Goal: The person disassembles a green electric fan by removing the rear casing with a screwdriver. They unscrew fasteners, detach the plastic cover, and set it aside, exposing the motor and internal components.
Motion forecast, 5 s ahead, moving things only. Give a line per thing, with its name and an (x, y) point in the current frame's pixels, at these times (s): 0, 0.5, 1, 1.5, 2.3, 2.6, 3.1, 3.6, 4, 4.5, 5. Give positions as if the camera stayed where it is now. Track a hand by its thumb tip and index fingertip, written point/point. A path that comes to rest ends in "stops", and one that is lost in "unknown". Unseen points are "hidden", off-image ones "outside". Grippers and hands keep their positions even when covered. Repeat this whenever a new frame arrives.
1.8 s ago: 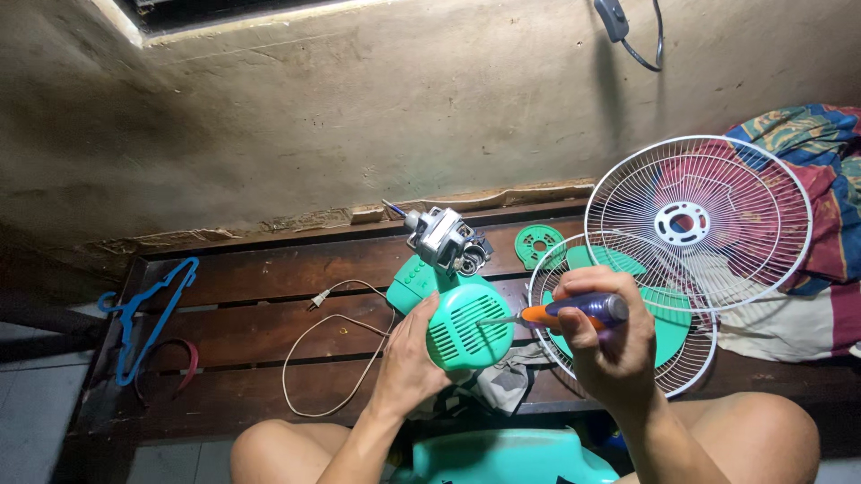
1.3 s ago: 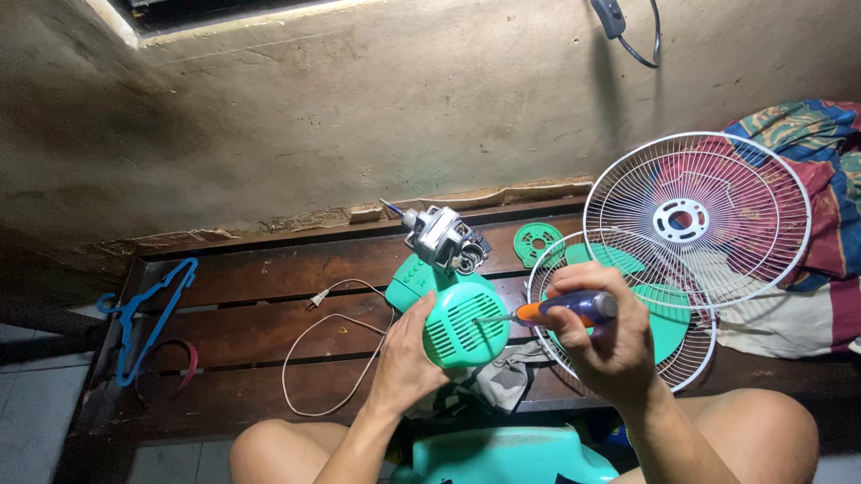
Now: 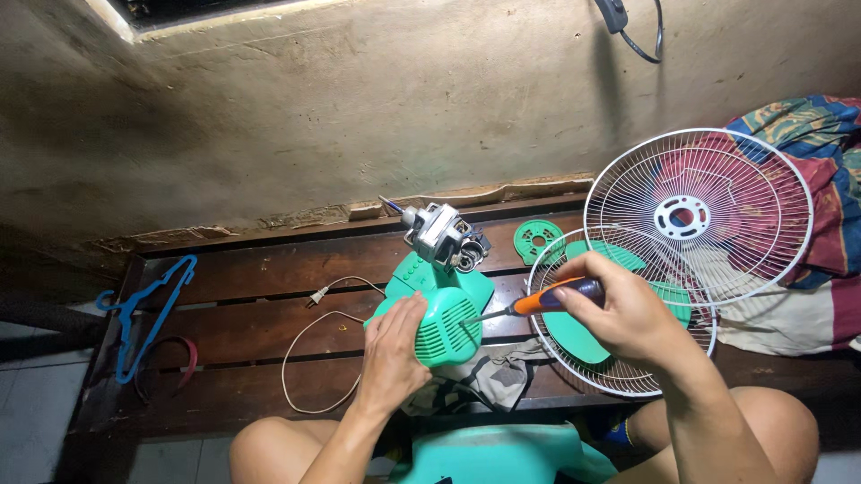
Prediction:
orange and blue screwdriver: (541, 301) (535, 302) (535, 298) (529, 300) (528, 296) (526, 300) (523, 298) (526, 294) (523, 300) (527, 284) (524, 292)
left hand: (419, 364)/(424, 303) (415, 363)/(421, 302) (414, 362)/(418, 301) (416, 359)/(414, 299) (413, 360)/(409, 297) stops
right hand: (559, 295)/(560, 282) (547, 295)/(550, 274) (540, 296)/(545, 263) (541, 291)/(553, 265) (545, 286)/(551, 268) (545, 281)/(551, 261) (542, 284)/(551, 271) (542, 284)/(548, 270) (543, 286)/(548, 276) (535, 300)/(534, 269) (539, 279)/(543, 276)

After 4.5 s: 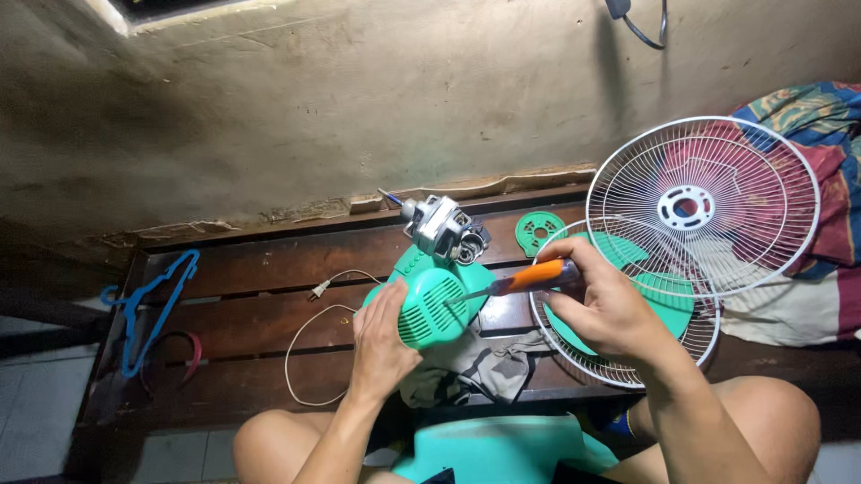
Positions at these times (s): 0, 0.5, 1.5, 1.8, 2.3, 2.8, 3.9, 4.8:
right hand: (534, 294)/(533, 263) (538, 274)/(543, 271) (548, 272)/(550, 262) (542, 275)/(546, 260) (543, 261)/(553, 248) (563, 261)/(573, 244) (549, 278)/(560, 258) (551, 279)/(555, 253)

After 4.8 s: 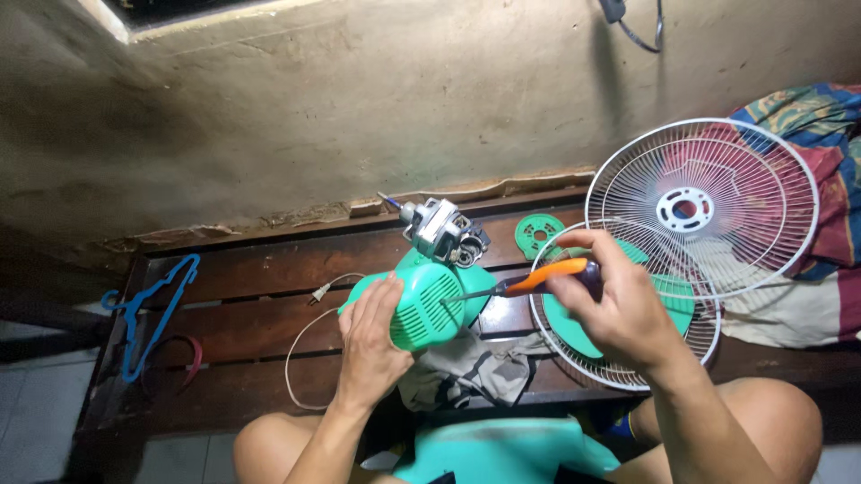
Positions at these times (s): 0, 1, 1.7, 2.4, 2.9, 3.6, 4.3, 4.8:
right hand: (554, 279)/(557, 253) (559, 279)/(561, 259) (554, 279)/(558, 263) (542, 281)/(552, 258) (544, 273)/(551, 263) (540, 277)/(539, 247) (551, 271)/(556, 256) (561, 277)/(562, 280)

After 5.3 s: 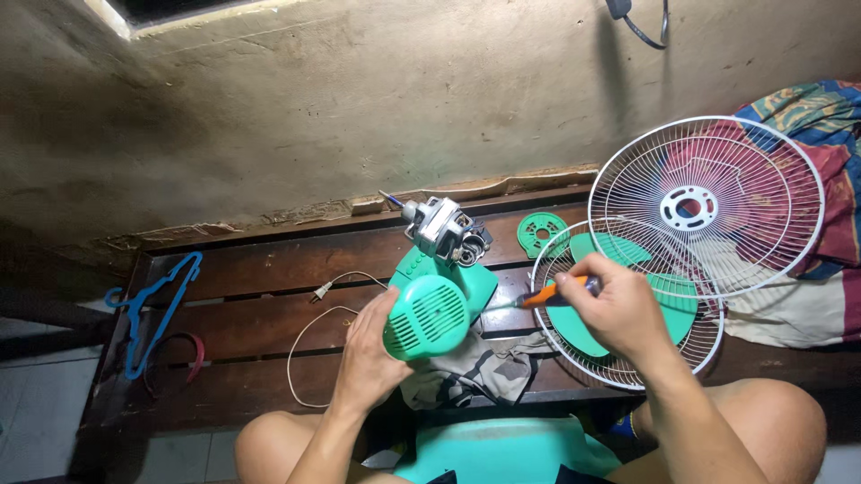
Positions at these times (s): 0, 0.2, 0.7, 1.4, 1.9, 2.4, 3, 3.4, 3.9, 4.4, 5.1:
green plastic motor cover: (426, 319) (431, 317) (436, 334) (460, 339) (471, 336) (474, 329) (470, 332) (455, 342) (473, 326) (464, 338) (496, 359)
orange and blue screwdriver: (541, 296) (518, 312) (499, 376) hidden hidden hidden hidden hidden hidden hidden hidden
left hand: (416, 354)/(395, 288) (432, 364)/(398, 282) (435, 354)/(400, 288) (396, 323)/(433, 325) (404, 323)/(429, 309) (408, 320)/(434, 319) (404, 322)/(436, 317) (421, 348)/(433, 331) (394, 327)/(411, 296) (450, 343)/(412, 298) (474, 368)/(450, 303)
right hand: (561, 281)/(568, 286) (535, 303)/(542, 303) (509, 381)/(510, 362) (498, 326)/(490, 299) (516, 317)/(498, 305) (522, 313)/(502, 310) (517, 320)/(499, 307) (503, 348)/(496, 304) (514, 335)/(509, 299) (496, 342)/(507, 315) (473, 355)/(476, 340)

